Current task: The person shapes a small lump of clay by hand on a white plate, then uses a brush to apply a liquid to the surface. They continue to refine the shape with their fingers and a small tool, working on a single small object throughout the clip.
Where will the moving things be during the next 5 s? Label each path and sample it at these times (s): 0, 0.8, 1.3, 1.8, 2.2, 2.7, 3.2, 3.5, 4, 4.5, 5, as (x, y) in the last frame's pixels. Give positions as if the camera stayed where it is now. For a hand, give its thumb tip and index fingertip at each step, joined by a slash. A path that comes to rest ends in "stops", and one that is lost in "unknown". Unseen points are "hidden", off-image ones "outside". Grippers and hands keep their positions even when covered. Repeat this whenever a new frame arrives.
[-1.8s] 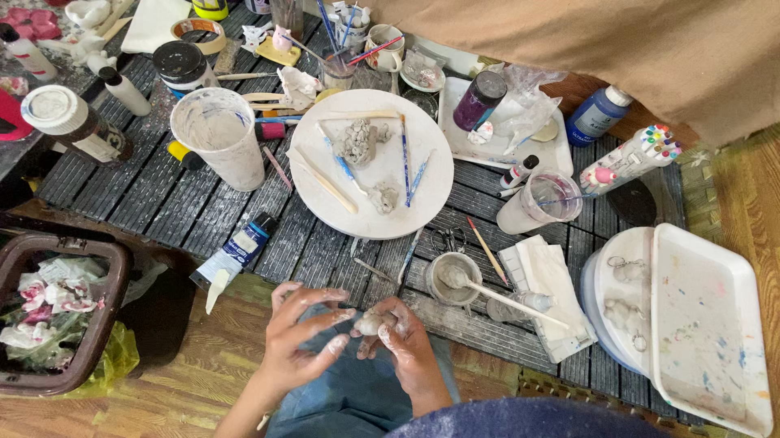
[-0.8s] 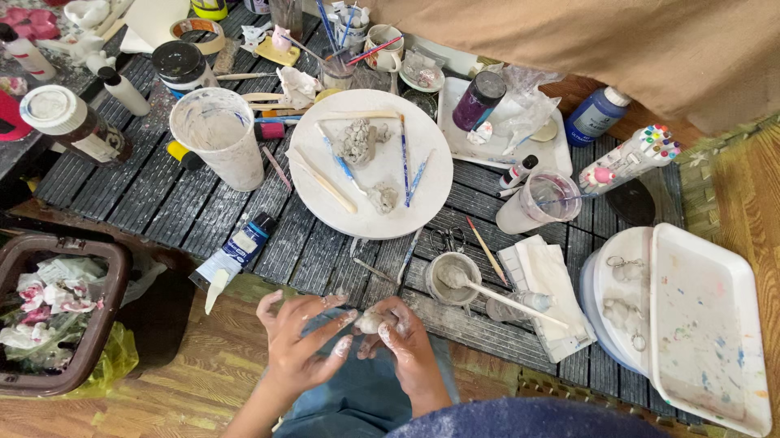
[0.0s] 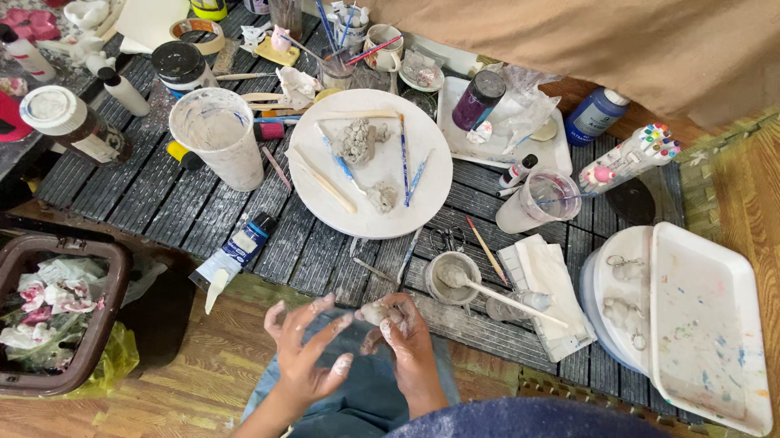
small rounded gray clay piece: (375, 313) (376, 310) (385, 310) (382, 309) (376, 314) (369, 312) (365, 309) (354, 288) (343, 236) (361, 220) (355, 209)
small rough gray clay lump: (384, 197) (384, 197) (384, 197) (384, 197) (384, 197) (384, 197) (384, 197) (384, 197) (378, 189) (434, 191) (461, 194)
left hand: (354, 353)/(348, 318) (347, 340)/(342, 314) (367, 356)/(365, 314) (363, 342)/(366, 309) (372, 336)/(367, 297) (366, 330)/(363, 291) (365, 325)/(354, 290) (353, 305)/(341, 266) (347, 252)/(332, 213) (372, 234)/(359, 197) (365, 223)/(352, 181)
right hand: (386, 319)/(384, 303) (387, 318)/(383, 302) (384, 322)/(390, 299) (386, 319)/(389, 300) (385, 322)/(386, 303) (403, 310)/(386, 299) (388, 339)/(393, 297) (390, 302)/(398, 266) (375, 196)/(377, 175) (458, 162)/(441, 175) (499, 167)/(471, 188)

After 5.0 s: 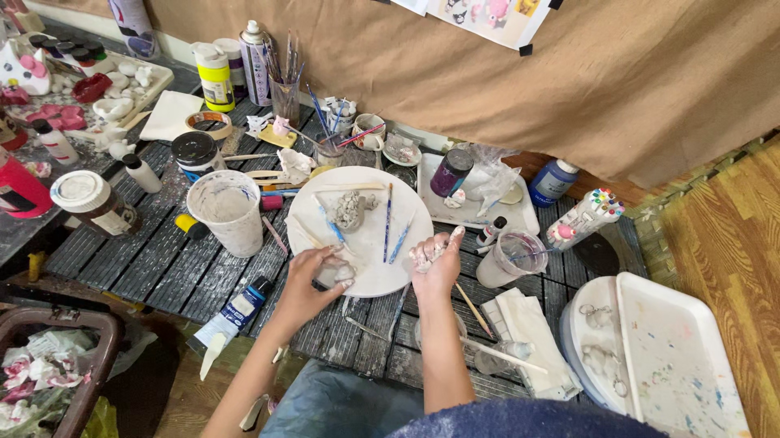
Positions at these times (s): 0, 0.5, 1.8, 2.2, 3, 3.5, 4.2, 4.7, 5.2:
small rounded gray clay piece: (338, 273) (346, 276) hidden (308, 221) stops
small rough gray clay lump: (429, 254) (400, 260) (361, 302) (289, 315) (286, 321) (294, 322) (263, 322) (250, 324) (253, 318)
large gray clay lump: (350, 211) (350, 211) (350, 211) (350, 211) (350, 211) (350, 211) (363, 200) (360, 198) (351, 189)
left hand: (346, 284)/(335, 247) (350, 289)/(343, 254) (370, 298)/(368, 287) (276, 306)/(296, 324) (275, 311)/(292, 303) (285, 308)/(300, 304) (258, 311)/(272, 302) (245, 315)/(259, 306) (247, 313)/(260, 307)
right hand: (463, 231)/(440, 250) (389, 266)/(404, 253) (399, 303)/(384, 270) (380, 300)/(393, 285) (406, 252)/(412, 246) (403, 233)/(411, 226) (377, 202)/(379, 186) (377, 200)/(377, 187) (345, 194)/(353, 173)

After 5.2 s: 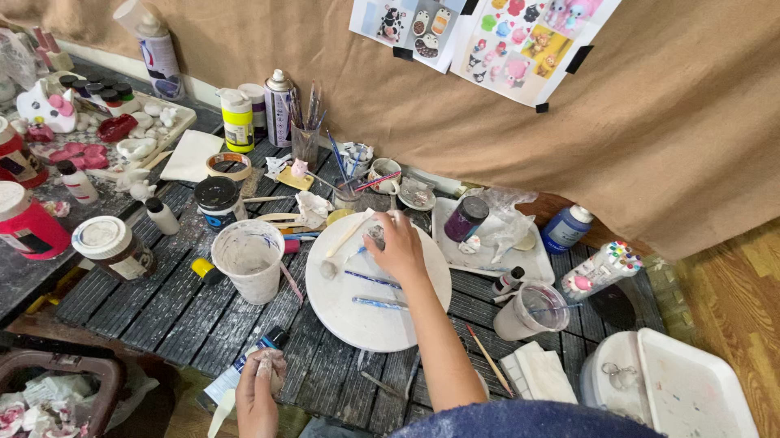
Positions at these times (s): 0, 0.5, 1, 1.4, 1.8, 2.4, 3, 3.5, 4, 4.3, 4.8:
small rough gray clay lump: (273, 371) (303, 353) (323, 354) (324, 356) (323, 355) (325, 355) (325, 360) (318, 358) (326, 355) (378, 324) hidden
dark blue paintbrush: (374, 280) (374, 280) (374, 280) (374, 280) (400, 280) (407, 241) stops
light blue sculpting tool: (380, 303) (380, 303) (380, 303) (380, 303) (380, 303) (380, 303) (425, 255) (416, 250) stops
left hand: (265, 362)/(278, 356) (300, 351)/(312, 346) (320, 348)/(327, 344) (325, 352)/(331, 346) (325, 355)/(330, 346) (327, 355)/(331, 346) (326, 356)/(332, 348) (318, 350)/(324, 337) (329, 348)/(338, 343) (377, 345)/(381, 311) (392, 332)/(385, 300)
right hand: (367, 240)/(376, 219) (365, 236)/(373, 227) (363, 230)/(377, 209) (407, 276)/(407, 270) (429, 296)/(430, 285) (424, 258)/(427, 253) (432, 273)/(432, 265) (407, 276)/(416, 259) (431, 256)/(420, 271) (436, 279)/(431, 298) (466, 281)/(457, 299)

